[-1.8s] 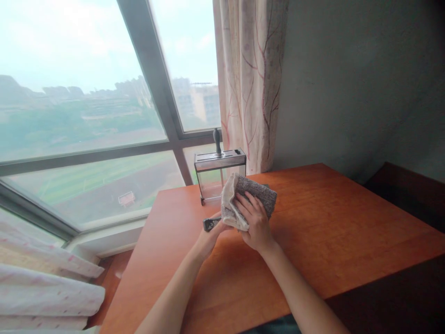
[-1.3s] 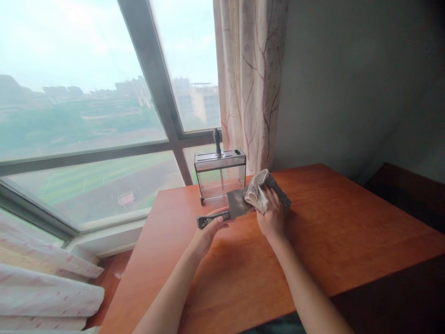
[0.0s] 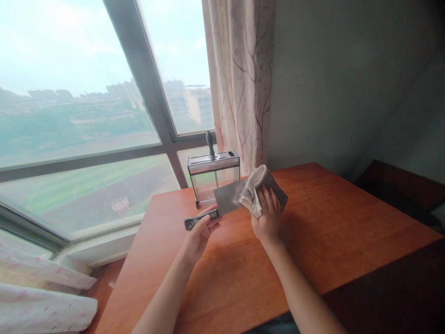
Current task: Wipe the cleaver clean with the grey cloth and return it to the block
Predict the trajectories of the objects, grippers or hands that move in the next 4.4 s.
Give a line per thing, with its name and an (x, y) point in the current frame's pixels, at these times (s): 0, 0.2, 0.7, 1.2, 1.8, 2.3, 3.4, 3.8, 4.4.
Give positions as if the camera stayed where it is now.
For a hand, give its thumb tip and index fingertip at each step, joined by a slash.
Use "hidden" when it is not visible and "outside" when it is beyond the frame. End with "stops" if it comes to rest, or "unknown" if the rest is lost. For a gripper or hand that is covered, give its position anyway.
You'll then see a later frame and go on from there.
steel cleaver with dark handle: (225, 201) (223, 199) (227, 207) (231, 203) (233, 200) (241, 206) (224, 202) (216, 198) (216, 199)
grey cloth: (261, 190) (256, 192) (240, 203) (270, 199) (267, 208) (244, 230) (264, 202) (261, 204) (260, 206)
left hand: (209, 217)/(214, 204) (209, 215)/(213, 203) (216, 219)/(220, 207) (214, 220)/(218, 206) (209, 214)/(219, 225) (213, 219)/(219, 233) (202, 212)/(210, 209) (195, 209)/(202, 205) (195, 210)/(202, 206)
right hand: (254, 207)/(257, 190) (246, 211)/(249, 193) (232, 229)/(227, 205) (266, 201)/(271, 190) (284, 198)/(272, 192) (260, 208)/(250, 204) (265, 201)/(259, 197) (261, 204)/(266, 192) (260, 204)/(263, 194)

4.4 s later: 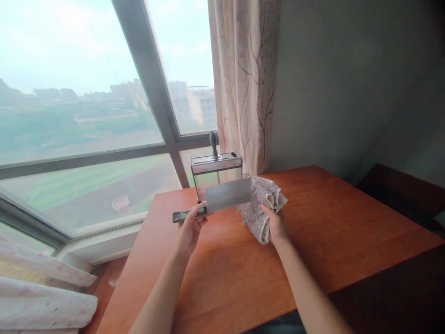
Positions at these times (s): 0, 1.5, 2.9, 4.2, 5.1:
steel cleaver with dark handle: (218, 199) (226, 223) (216, 214) (219, 220) (207, 209)
grey cloth: (261, 207) (250, 224) (253, 218) (235, 221) (232, 237)
left hand: (198, 209)/(204, 205) (205, 188)/(210, 197) (201, 171)/(206, 184) (207, 175)/(213, 186) (188, 172)/(200, 179)
right hand: (262, 205)/(265, 195) (253, 208)/(240, 212) (255, 194)/(242, 196) (231, 210)/(228, 200) (226, 225)/(223, 212)

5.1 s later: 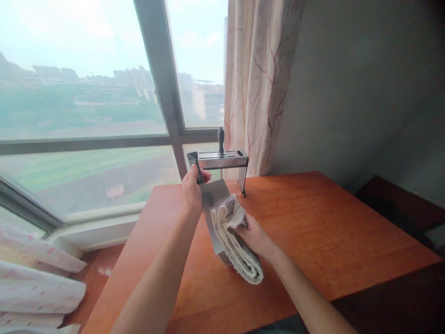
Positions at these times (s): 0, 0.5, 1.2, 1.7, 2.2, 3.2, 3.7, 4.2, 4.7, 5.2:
steel cleaver with dark handle: (211, 206) (219, 214) (228, 221) (212, 197) (223, 188) (226, 198) (224, 199) (221, 194) (224, 200) (220, 196)
grey cloth: (235, 238) (237, 218) (244, 220) (236, 230) (254, 211) hidden hidden (254, 213) (261, 214) (258, 212)
left hand: (194, 166)/(205, 175) (203, 170)/(214, 180) (214, 173)/(223, 184) (187, 168)/(199, 176) (196, 174)/(204, 180) (204, 198)/(213, 206) (204, 200)/(212, 208) (202, 200)/(207, 207) (203, 200)/(209, 210) (201, 198)/(205, 208)
right hand: (230, 224)/(226, 210) (235, 203)/(232, 191) (238, 202)/(236, 191) (235, 214)/(234, 202) (264, 201)/(258, 190) unknown

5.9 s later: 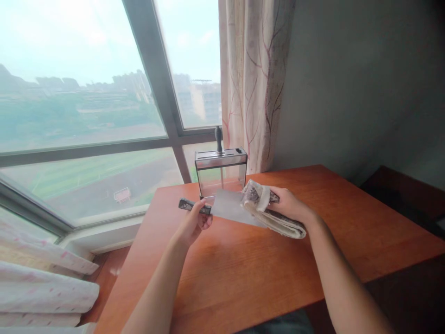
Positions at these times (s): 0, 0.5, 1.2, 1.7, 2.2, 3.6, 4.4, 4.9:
steel cleaver with dark handle: (227, 206) (236, 223) (227, 208) (223, 201) (224, 189) (246, 196) (234, 197) (222, 183)
grey cloth: (268, 210) (249, 215) (265, 212) (269, 211) hidden (251, 209) (282, 199) (269, 199)
left hand: (206, 200)/(211, 211) (216, 206)/(218, 222) (207, 200)/(212, 210) (205, 198)/(210, 207) (207, 199)/(215, 206) (228, 207)/(230, 205) (212, 202)/(217, 207) (201, 198)/(207, 204)
right hand: (261, 206)/(255, 193) (241, 212)/(236, 202) (256, 209)/(250, 197) (268, 203)/(266, 196) unknown

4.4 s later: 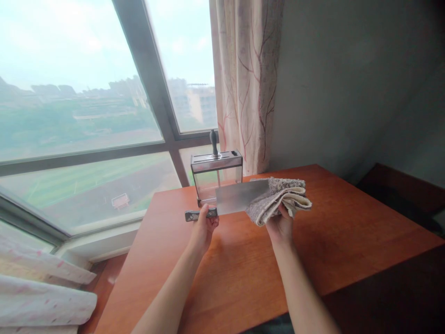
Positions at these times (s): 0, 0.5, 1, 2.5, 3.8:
steel cleaver with dark handle: (230, 199) (217, 186) (240, 200) (239, 196) (242, 203)
grey cloth: (277, 199) (264, 200) (256, 212) (246, 210) (271, 201)
left hand: (208, 205)/(213, 210) (197, 202)/(203, 207) (219, 211)/(228, 213) (216, 207)/(220, 200) (220, 210)/(228, 220)
right hand: (276, 203)/(280, 196) (268, 205)/(271, 196) (260, 206)/(260, 201) (243, 211)/(251, 200) (273, 199)/(272, 194)

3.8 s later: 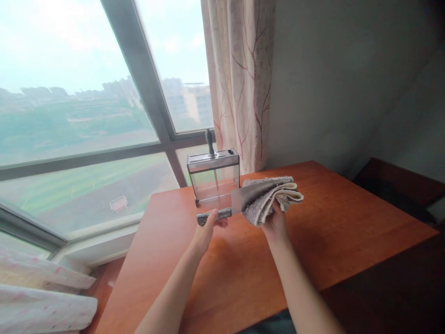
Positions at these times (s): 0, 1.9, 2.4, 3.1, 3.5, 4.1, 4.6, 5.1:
steel cleaver with dark handle: (239, 201) (245, 199) (247, 200) (246, 197) (233, 198) (213, 204) (213, 201) (228, 198)
grey cloth: (269, 199) (262, 201) (264, 202) (257, 204) (269, 199) (256, 211) (254, 209) (262, 204)
left hand: (217, 210)/(226, 220) (226, 213)/(232, 229) (233, 215)/(232, 205) (229, 213)/(226, 200) (207, 205)/(217, 205) (179, 201)/(191, 204) (180, 201)/(193, 200) (202, 206)/(213, 203)
right hand: (270, 197)/(270, 192) (266, 197)/(259, 192) (266, 197)/(257, 194) (258, 201)/(253, 197) (274, 196)/(269, 192) (259, 204)/(255, 198) (257, 203)/(253, 197) (262, 206)/(263, 198)

